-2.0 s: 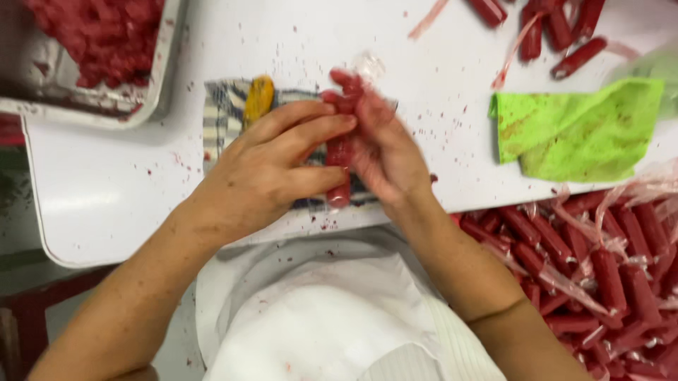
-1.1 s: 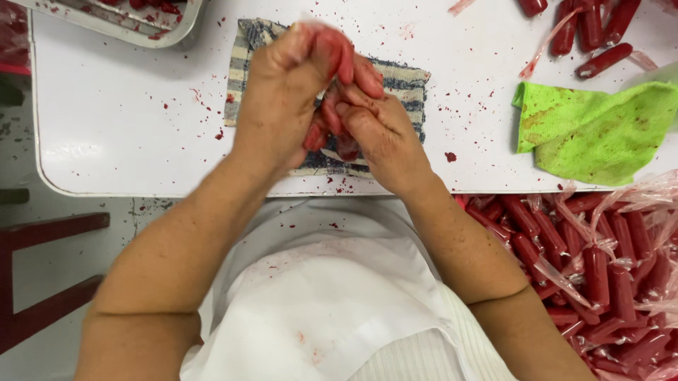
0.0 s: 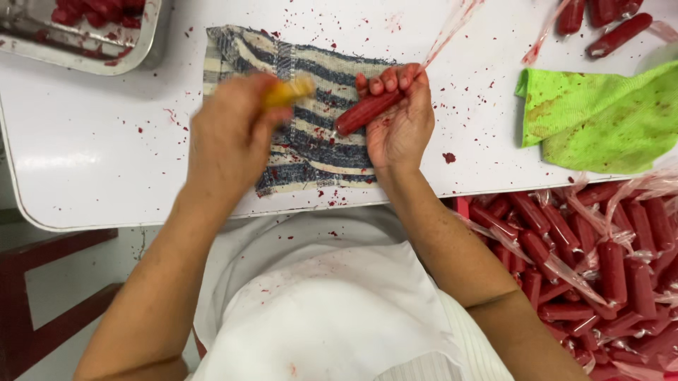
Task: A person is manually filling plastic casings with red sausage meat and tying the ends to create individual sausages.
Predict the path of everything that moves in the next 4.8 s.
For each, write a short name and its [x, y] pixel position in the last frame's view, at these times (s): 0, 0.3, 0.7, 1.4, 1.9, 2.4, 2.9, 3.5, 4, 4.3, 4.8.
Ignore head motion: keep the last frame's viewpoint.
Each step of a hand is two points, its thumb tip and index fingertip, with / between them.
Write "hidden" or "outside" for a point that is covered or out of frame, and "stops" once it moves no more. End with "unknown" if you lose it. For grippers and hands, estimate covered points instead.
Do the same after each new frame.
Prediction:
yellow-handled pricking tool: [284, 93] [322, 135] [295, 117] [226, 76] stops
red sausage in plastic casing: [370, 109] [367, 110] [364, 111] [364, 112] [339, 155] [272, 161] [232, 196] [229, 217] [123, 285] [215, 201] [337, 152]
left hand: [285, 115]/[275, 91] [307, 144]/[309, 129] [290, 132]/[289, 111] [370, 131]/[359, 94] [344, 174]/[343, 180] [295, 173]/[273, 188] [264, 218]/[259, 197] [244, 226]/[254, 231] [124, 286]/[157, 283] [209, 151]/[232, 183] [352, 165]/[365, 143]
right hand: [421, 78]/[404, 94] [413, 78]/[403, 94] [409, 79]/[403, 94] [392, 104]/[379, 95] [374, 155]/[347, 120] [308, 158]/[297, 154] [256, 181]/[251, 188] [219, 210]/[238, 197] outside [197, 142]/[154, 101] [357, 129]/[338, 155]

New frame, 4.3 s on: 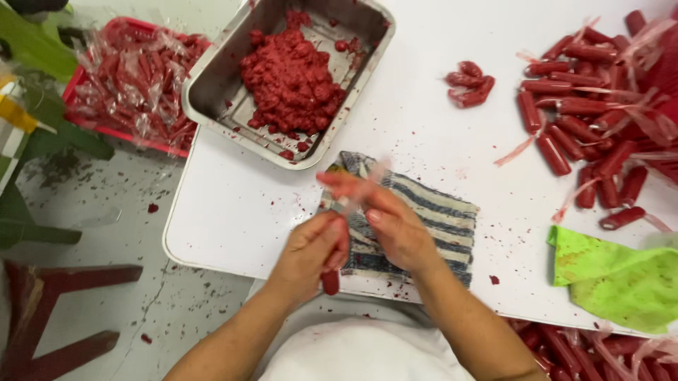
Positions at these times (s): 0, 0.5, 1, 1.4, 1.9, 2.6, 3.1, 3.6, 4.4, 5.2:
red sausage in plastic casing: [332, 267] [431, 252] [458, 256] [387, 280] [416, 251] [422, 234] [423, 246] [416, 249] [466, 235] hidden
red sausage in plastic casing: [472, 96] [472, 96] [472, 96] [472, 96] [472, 96] [472, 96] [472, 96] [472, 96] [472, 96] [456, 203]
left hand: [342, 231]/[345, 257] [461, 263]/[469, 251] [468, 261]/[474, 263] [378, 273]/[393, 302] [392, 285]/[397, 303] [437, 267]/[439, 284] [446, 268]/[433, 256] [425, 280]/[417, 256] [449, 144]/[452, 153] [479, 226]/[468, 218]
right hand: [364, 226]/[332, 194] [437, 239]/[418, 254] [473, 264]/[455, 273] [391, 281]/[385, 276] [392, 285]/[381, 271] [457, 261]/[449, 257] [432, 262]/[429, 264] [420, 241]/[422, 233] [483, 201]/[459, 205] [462, 229]/[488, 182]

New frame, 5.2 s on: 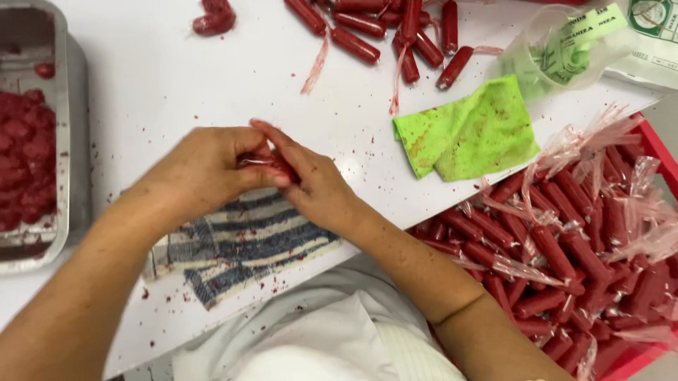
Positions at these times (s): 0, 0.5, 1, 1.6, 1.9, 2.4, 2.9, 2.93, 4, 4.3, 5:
red sausage in plastic casing: [270, 165] [248, 233] [262, 241] [240, 267] [240, 275] [207, 313] outside outside [227, 270] [243, 256] [267, 361]
left hand: [283, 188]/[270, 185] [228, 195]/[199, 201] [273, 256]/[277, 245] [256, 282]/[235, 299] [270, 294]/[252, 260] [195, 348]/[233, 319] outside outside [199, 291]/[211, 287] [87, 356]/[137, 281] [250, 316]/[264, 324]
right hand: [286, 191]/[265, 134] [251, 201]/[230, 189] [268, 175]/[243, 175] [247, 255]/[259, 258] [244, 254]/[263, 262] [227, 266]/[265, 259] [76, 97]/[97, 98] [5, 120]/[16, 93] [244, 256]/[242, 278] [233, 274]/[239, 276] [291, 341]/[279, 342]

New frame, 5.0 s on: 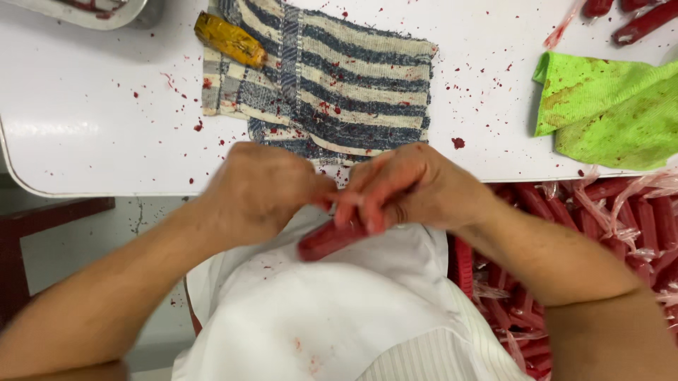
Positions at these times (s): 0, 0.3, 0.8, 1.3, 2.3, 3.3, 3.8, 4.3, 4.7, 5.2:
yellow-handled pricking tool: [230, 39] [230, 39] [230, 39] [240, 46] [215, 39] stops
red sausage in plastic casing: [331, 237] [317, 105] [350, 124] [387, 100] [372, 87] [370, 99] hidden hidden hidden hidden
left hand: [319, 187]/[334, 201] [357, 140]/[359, 159] [329, 145]/[326, 159] [232, 68]/[237, 38] [338, 121]/[332, 27] [353, 120]/[347, 80] [360, 97]/[371, 103] outside outside outside
right hand: [371, 229]/[361, 224] [361, 122]/[363, 118] [346, 150]/[343, 158] [422, 101]/[425, 94] [396, 91]/[376, 93] [361, 116]/[379, 77] [361, 119]/[345, 120] unknown

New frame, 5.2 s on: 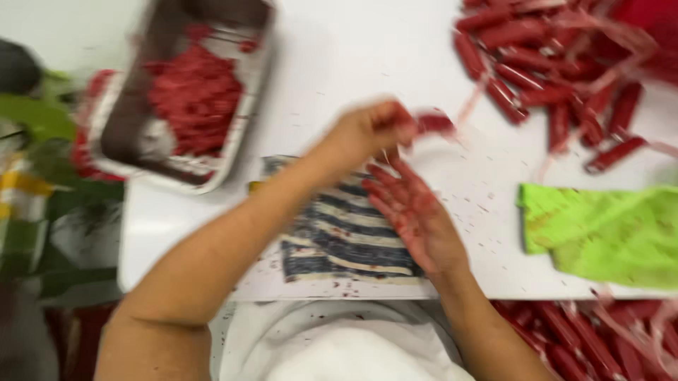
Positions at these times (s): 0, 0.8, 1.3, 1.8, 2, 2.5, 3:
yellow-handled pricking tool: [257, 187] [257, 187] [257, 187] [257, 187] [262, 193] [273, 208] [285, 223]
red sausage in plastic casing: [422, 125] [363, 268] [305, 263] [297, 251] [309, 247] [331, 258] [343, 260]
left hand: [413, 136]/[408, 135] [384, 283]/[389, 262] [304, 268]/[332, 270] [305, 256]/[320, 262] [318, 249]/[340, 242] [352, 270]/[342, 268] [269, 230]/[280, 230]
right hand: [409, 209]/[393, 167] [401, 219]/[395, 250] [371, 233]/[372, 194] [378, 305]/[356, 310] [356, 257]/[354, 238] [387, 234]/[378, 242] [366, 228]/[364, 237]

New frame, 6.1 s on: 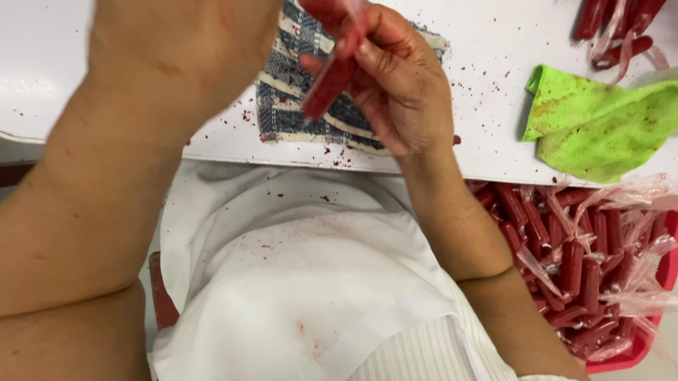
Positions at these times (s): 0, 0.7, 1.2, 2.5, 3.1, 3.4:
red sausage in plastic casing: [329, 85] [364, 56] [350, 82] [331, 236] [333, 57] [354, 92]
left hand: [271, 14]/[251, 42] [377, 76]/[364, 44] [382, 24]/[385, 47] [315, 195]/[322, 208] [344, 126]/[343, 143] [297, 108]/[313, 119]
right hand: [360, 53]/[347, 55] [393, 46]/[360, 30] [359, 105]/[337, 115] [378, 237]/[371, 239] [374, 110]/[357, 115] [339, 116]/[341, 125]

